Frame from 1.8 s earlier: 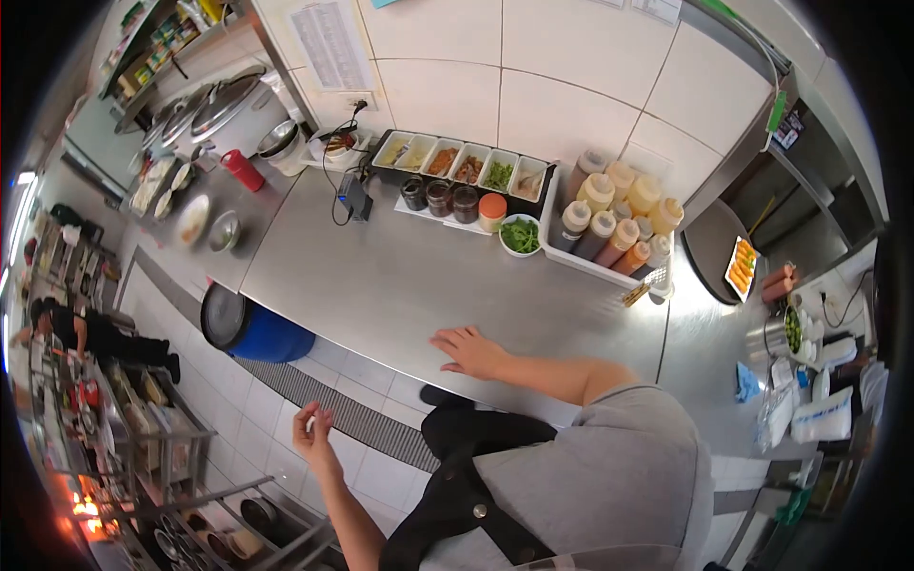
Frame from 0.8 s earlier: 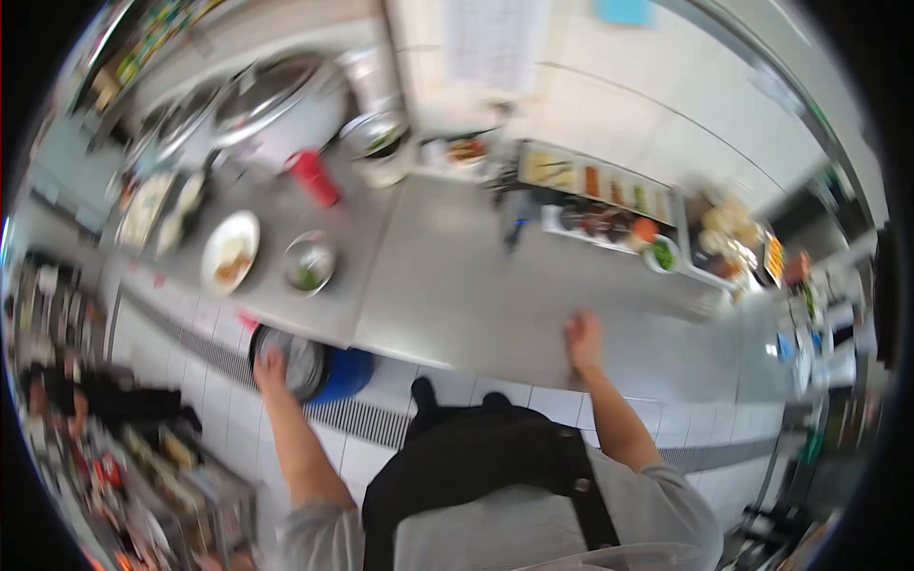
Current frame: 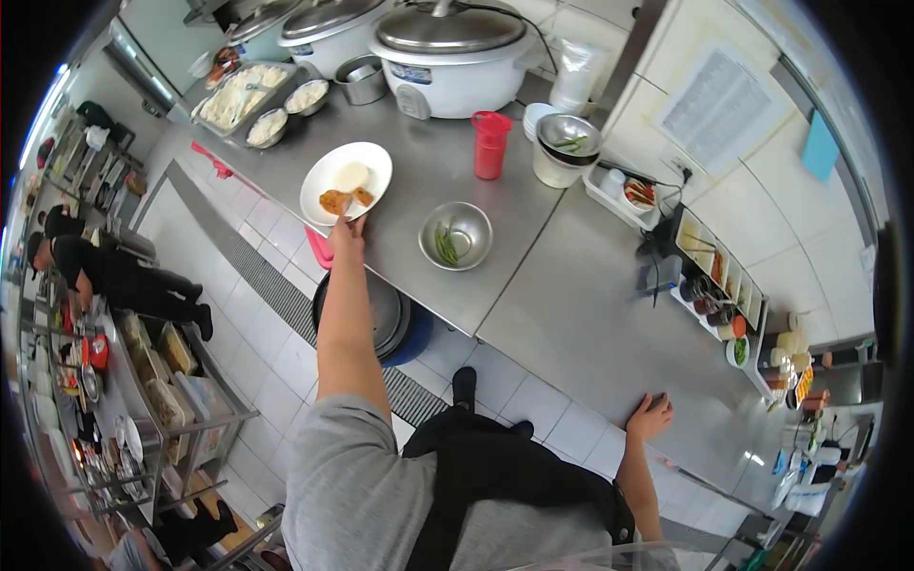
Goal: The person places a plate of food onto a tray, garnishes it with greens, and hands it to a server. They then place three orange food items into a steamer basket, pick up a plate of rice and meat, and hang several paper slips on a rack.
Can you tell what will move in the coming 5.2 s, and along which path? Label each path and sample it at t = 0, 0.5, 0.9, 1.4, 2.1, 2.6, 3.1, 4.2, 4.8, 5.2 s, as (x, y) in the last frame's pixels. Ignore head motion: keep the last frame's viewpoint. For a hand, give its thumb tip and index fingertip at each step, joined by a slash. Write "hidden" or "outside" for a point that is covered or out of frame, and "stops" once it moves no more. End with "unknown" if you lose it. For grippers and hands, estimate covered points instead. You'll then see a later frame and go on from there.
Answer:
white plate with rice and fried meat: (346, 183) (418, 232) (577, 331) (620, 333) (616, 327) (626, 331) (629, 334) (613, 329) stops
small piece of fried meat: (363, 197) (429, 268) (576, 362) (615, 362) (604, 352) (610, 355) (614, 358) (596, 354) stops
steel bowl of green beans: (456, 236) (456, 236) (456, 236) (456, 236) (456, 236) (456, 236) (456, 236) (504, 214) (528, 208) (520, 207)
left hand: (348, 216)/(346, 212) (396, 292)/(393, 280) (542, 371)/(541, 362) (585, 367)/(582, 352) (572, 330)/(569, 297) (586, 344)/(589, 322) (588, 342)/(587, 326) (504, 236)/(503, 234) (530, 230)/(529, 234) (528, 236)/(528, 241)
right hand: (651, 396)/(669, 395) (642, 407)/(662, 398) (636, 425)/(655, 408) (638, 383)/(646, 370) (610, 365)/(620, 358) (629, 367)/(637, 361) (631, 375)/(638, 370) (675, 412)/(685, 412) stops

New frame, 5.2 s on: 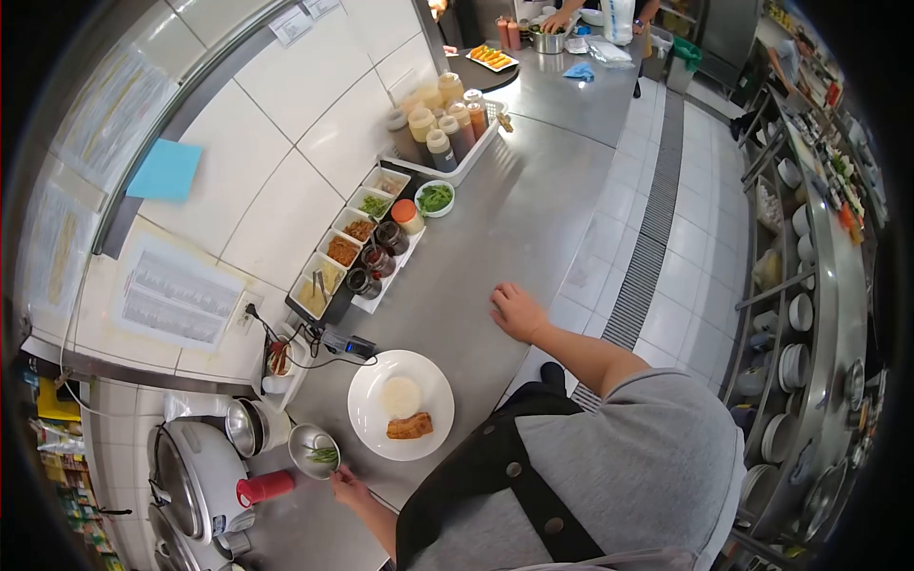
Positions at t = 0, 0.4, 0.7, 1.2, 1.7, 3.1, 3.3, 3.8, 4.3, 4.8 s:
printed paper order slip: hidden hidden (482, 48) (482, 48) (482, 48) (568, 62) (573, 63) (585, 54) (589, 53) (562, 79)
left hand: (328, 471)/(334, 468) (318, 470)/(328, 469) (317, 430)/(306, 455) (635, 234)/(611, 213) (617, 142)/(598, 129) (560, 61)/(559, 56) (563, 56)/(570, 55) (578, 52)/(587, 56) (586, 49)/(592, 56) (552, 87)/(547, 83)
right hand: (496, 312)/(497, 301) (496, 311)/(498, 298) (501, 310)/(500, 294) (652, 283)/(654, 282) (703, 300)/(704, 304) (689, 185)/(690, 188) (688, 191)/(689, 193) (694, 203)/(694, 203) (688, 194)/(689, 196) (686, 190)/(689, 194)

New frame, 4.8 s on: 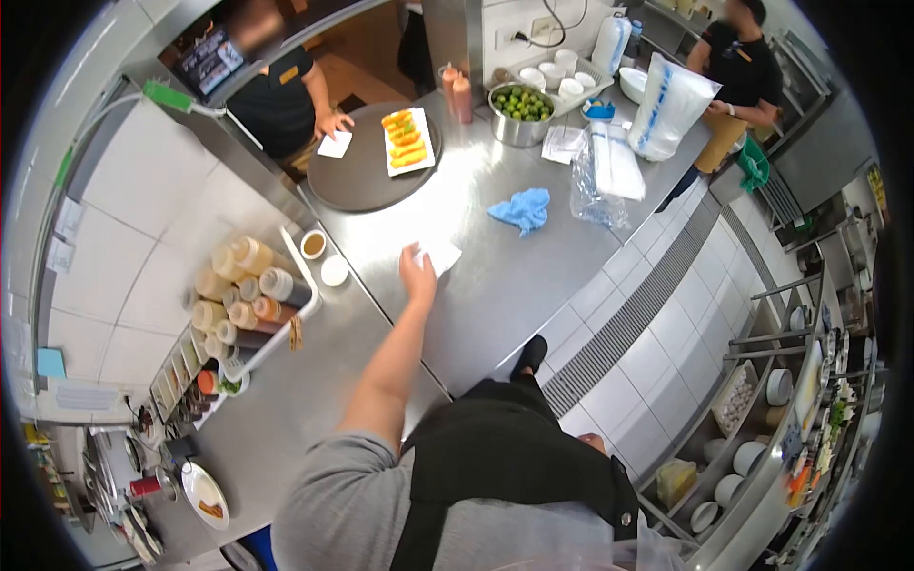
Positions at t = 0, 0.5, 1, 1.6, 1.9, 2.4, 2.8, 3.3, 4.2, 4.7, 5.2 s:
printed paper order slip: (440, 257) (465, 269) (459, 271) (458, 269) (460, 268) (459, 268) (457, 277) (425, 305) (338, 160) (443, 179) (489, 114)
blue cleaning cloth: (521, 210) (521, 210) (521, 210) (521, 210) (521, 210) (521, 210) (521, 210) (520, 204) (541, 170) stops
left hand: (431, 252)/(428, 242) (448, 268)/(443, 256) (445, 267)/(440, 255) (448, 266)/(438, 254) (450, 264)/(438, 253) (450, 264)/(432, 252) (454, 289)/(424, 270) (426, 316)/(421, 319) (347, 188)/(343, 187) (413, 185)/(409, 184) (456, 307)/(450, 307)
right hand: (575, 437)/(578, 439) (569, 429)/(575, 431) (557, 423)/(563, 423) (563, 431)/(568, 432) (560, 417)/(565, 417) (615, 358)/(613, 361) (618, 183)/(622, 171) (508, 219)/(501, 193) (521, 184)/(523, 163) (462, 162)/(455, 157) (507, 120)/(494, 123)

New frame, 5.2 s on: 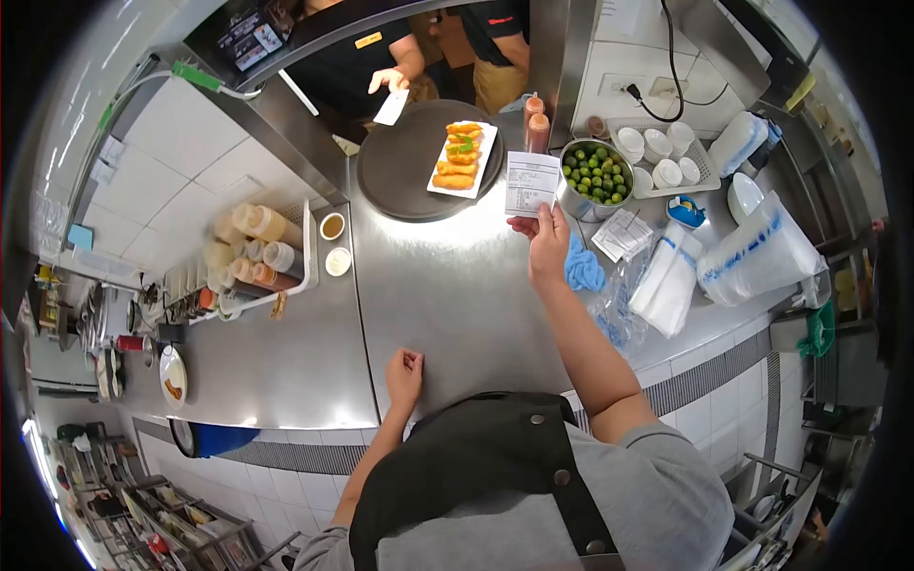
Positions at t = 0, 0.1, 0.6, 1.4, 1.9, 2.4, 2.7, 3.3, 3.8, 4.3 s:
printed paper order slip: (531, 184) (527, 189) (500, 238) (513, 214) stops
left hand: (419, 353)/(416, 349) (426, 347)/(423, 339) (483, 282)/(493, 256) (482, 261)/(482, 236) (485, 248)/(494, 216) (485, 251)/(498, 218) (486, 250)/(497, 216) (485, 250)/(498, 219) (486, 253)/(500, 224) (487, 254)/(504, 225)
right hand: (544, 203)/(529, 201) (538, 207)/(523, 204) (509, 254)/(513, 265) (495, 253)/(501, 225) (495, 252)/(509, 224) stops

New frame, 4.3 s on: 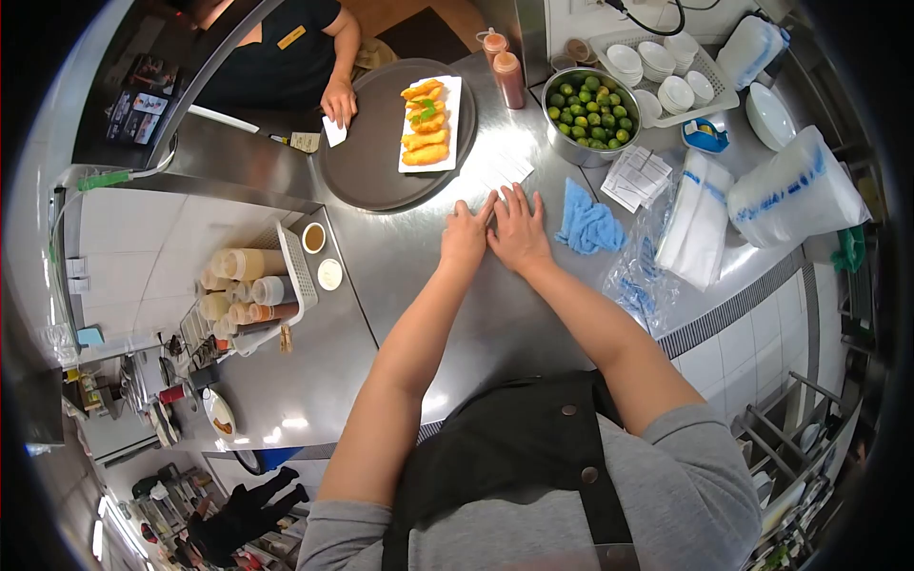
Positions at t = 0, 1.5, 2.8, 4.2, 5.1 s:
left hand: (483, 231)/(494, 194) (460, 325)/(458, 298) (451, 357)/(447, 336) stops

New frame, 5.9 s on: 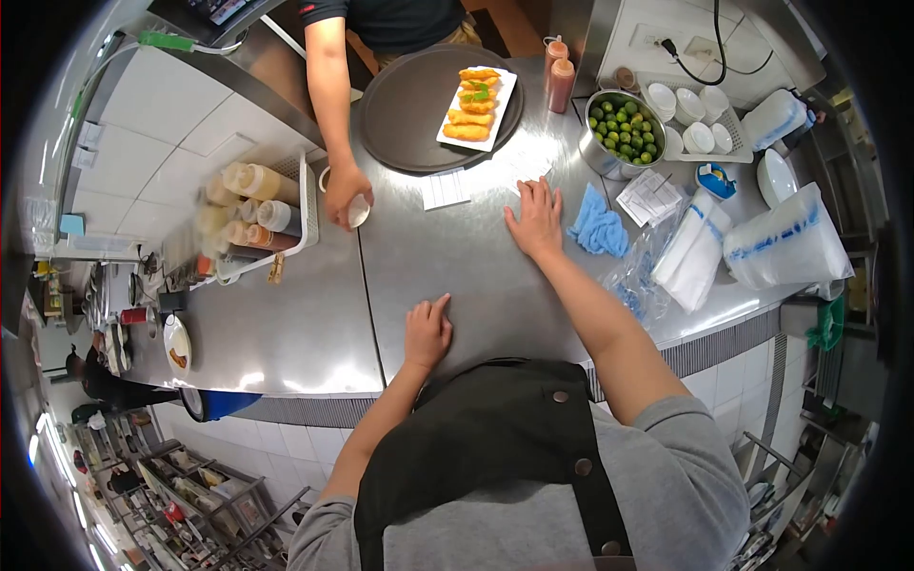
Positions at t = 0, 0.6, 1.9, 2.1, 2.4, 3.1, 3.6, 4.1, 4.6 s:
printed paper order slip: (531, 164) (531, 164) (531, 164) (531, 164) (531, 164) (520, 205) (488, 277) (486, 279) (490, 289)
left hand: (444, 319)/(447, 297) (445, 317)/(448, 295) (454, 245)/(446, 220) (459, 240)/(446, 213) (463, 237)/(444, 207) (462, 246)/(448, 215) (457, 323)/(441, 293) stops
right hand: (510, 209)/(523, 183) (510, 208)/(524, 181) (511, 209)/(523, 186) (510, 209)/(523, 187) (511, 208)/(525, 180) (515, 235)/(519, 211) (479, 301)/(479, 277) (477, 300)/(477, 273) (484, 313)/(491, 281)

